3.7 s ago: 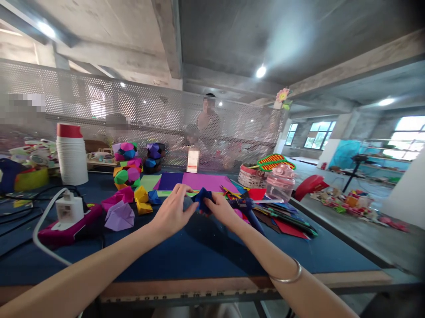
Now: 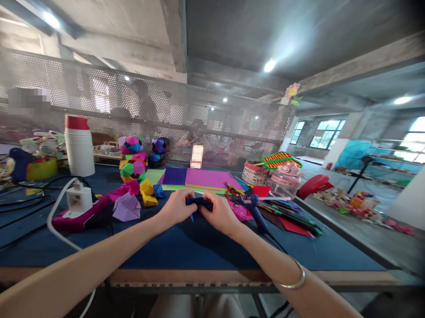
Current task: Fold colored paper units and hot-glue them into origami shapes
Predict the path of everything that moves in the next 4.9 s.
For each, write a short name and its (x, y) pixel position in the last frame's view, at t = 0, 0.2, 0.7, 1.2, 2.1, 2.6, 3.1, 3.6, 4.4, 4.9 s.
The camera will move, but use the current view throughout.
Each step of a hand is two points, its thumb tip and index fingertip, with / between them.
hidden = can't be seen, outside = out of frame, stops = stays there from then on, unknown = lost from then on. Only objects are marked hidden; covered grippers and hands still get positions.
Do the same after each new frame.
dark blue folded paper unit: (198, 203) (197, 200) (198, 201) (198, 201) (204, 190) (195, 201) (197, 200) (199, 200) (198, 196) (197, 204)
dark blue folded paper unit: hidden hidden (194, 210) (193, 206) (184, 186) (189, 198) (191, 197) (193, 204) (192, 199) (191, 207)
left hand: (193, 206)/(192, 206) (194, 205)/(193, 203) (197, 200)/(198, 199) (198, 197)/(196, 197) (191, 185)/(189, 185) (192, 199)/(196, 189) (190, 199)/(193, 188) (199, 200)/(198, 206) (199, 195)/(198, 200) (198, 197)/(199, 194)
right hand: (201, 206)/(203, 207) (200, 202)/(199, 200) (201, 199)/(203, 202) (202, 197)/(201, 195) (213, 188)/(215, 193) (203, 196)/(201, 202) unknown

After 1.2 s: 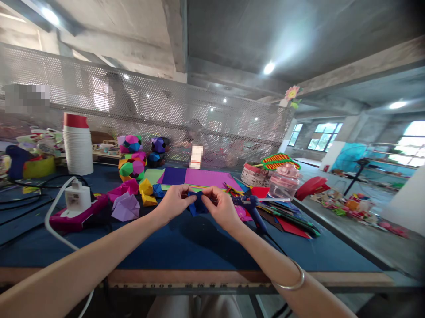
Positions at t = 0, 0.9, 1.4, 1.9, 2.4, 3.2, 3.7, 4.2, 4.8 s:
dark blue folded paper unit: (198, 201) (204, 190) (195, 201) (197, 200) (199, 201) (198, 196) (197, 204) stops
dark blue folded paper unit: (193, 206) (184, 186) (189, 198) (191, 197) (193, 204) (192, 199) (191, 207) (190, 208) hidden
left hand: (198, 198)/(196, 198) (191, 185)/(189, 185) (192, 199)/(196, 190) (190, 199)/(193, 188) (199, 200)/(197, 206) (199, 195)/(197, 200) (198, 197)/(199, 194) stops
right hand: (202, 197)/(201, 195) (213, 189)/(215, 194) (203, 197)/(201, 202) unknown

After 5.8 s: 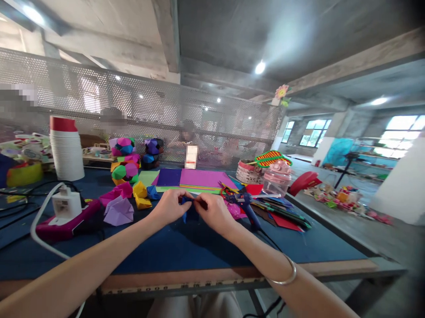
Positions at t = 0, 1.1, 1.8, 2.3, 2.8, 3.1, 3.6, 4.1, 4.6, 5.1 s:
left hand: (189, 203)/(194, 201) (187, 198)/(190, 202) (188, 198)/(192, 190) (191, 195)/(192, 198) (193, 197)/(193, 201) (192, 197)/(193, 198) (190, 198)/(194, 199) (191, 196)/(192, 202) (192, 201)/(195, 204) (192, 200)/(194, 203)
right hand: (197, 203)/(196, 207) (197, 200)/(196, 203) (199, 200)/(200, 200) (195, 198)/(196, 196) (198, 201)/(196, 207) stops

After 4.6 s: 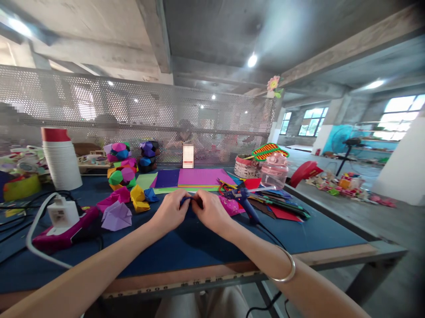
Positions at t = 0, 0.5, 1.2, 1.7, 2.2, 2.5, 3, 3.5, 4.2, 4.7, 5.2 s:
dark blue folded paper unit: (189, 201) (190, 204) (189, 196) (187, 203) (187, 206) (188, 204) (187, 207) (188, 202) (184, 194) (184, 194) (187, 198)
left hand: (188, 200)/(192, 202) (188, 199)/(190, 202) (187, 199)/(192, 190) (185, 194)/(187, 196) (183, 196)/(186, 197) (182, 196)/(185, 197) (183, 199)/(187, 200) (184, 194)/(186, 195) (181, 189)/(181, 190) (183, 194)/(181, 189) (187, 196)/(186, 193)
right hand: (195, 202)/(195, 204) (194, 200)/(194, 203) (195, 199)/(194, 197) (192, 198)/(192, 196) (192, 200)/(190, 204) (190, 195)/(193, 203) (191, 201)/(192, 206) (194, 194)/(194, 201) (187, 200)/(191, 207) (186, 201)/(192, 207) (191, 204)/(195, 207)

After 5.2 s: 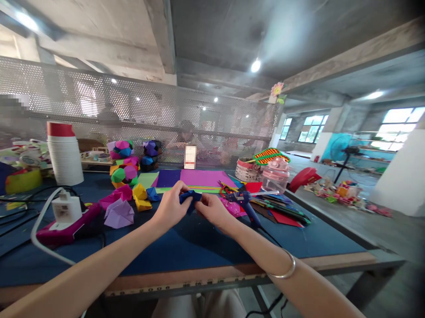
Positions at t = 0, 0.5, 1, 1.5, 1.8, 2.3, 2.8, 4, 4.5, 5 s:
dark blue folded paper unit: (191, 199) (191, 197) (189, 205) (190, 204) (188, 203) (187, 202) (184, 199) (181, 199) stops
dark blue hot glue gun: (242, 197) (242, 197) (242, 197) (242, 197) (242, 197) (243, 199) hidden (213, 199) stops
right hand: (194, 204)/(197, 208) (196, 203)/(198, 208) (195, 198)/(196, 196) (200, 193)/(197, 198) (208, 191)/(205, 191) (248, 208)/(252, 201) unknown

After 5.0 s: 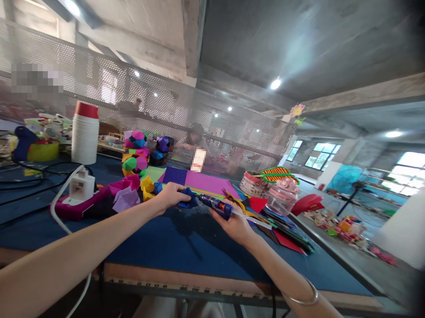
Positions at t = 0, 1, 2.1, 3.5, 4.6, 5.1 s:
dark blue folded paper unit: (189, 198) (188, 196) (191, 202) (192, 208) stops
dark blue hot glue gun: (220, 207) (245, 208) stops
left hand: (195, 200)/(194, 197) (196, 197)/(194, 196) (198, 203)/(197, 201) (198, 214)/(200, 212) (192, 211)/(190, 212) (192, 210)/(189, 212)
right hand: (213, 211)/(214, 206) (237, 213)/(237, 211) (198, 197)/(199, 201) (200, 210)/(201, 210) (196, 210)/(197, 212) (196, 208)/(197, 211)

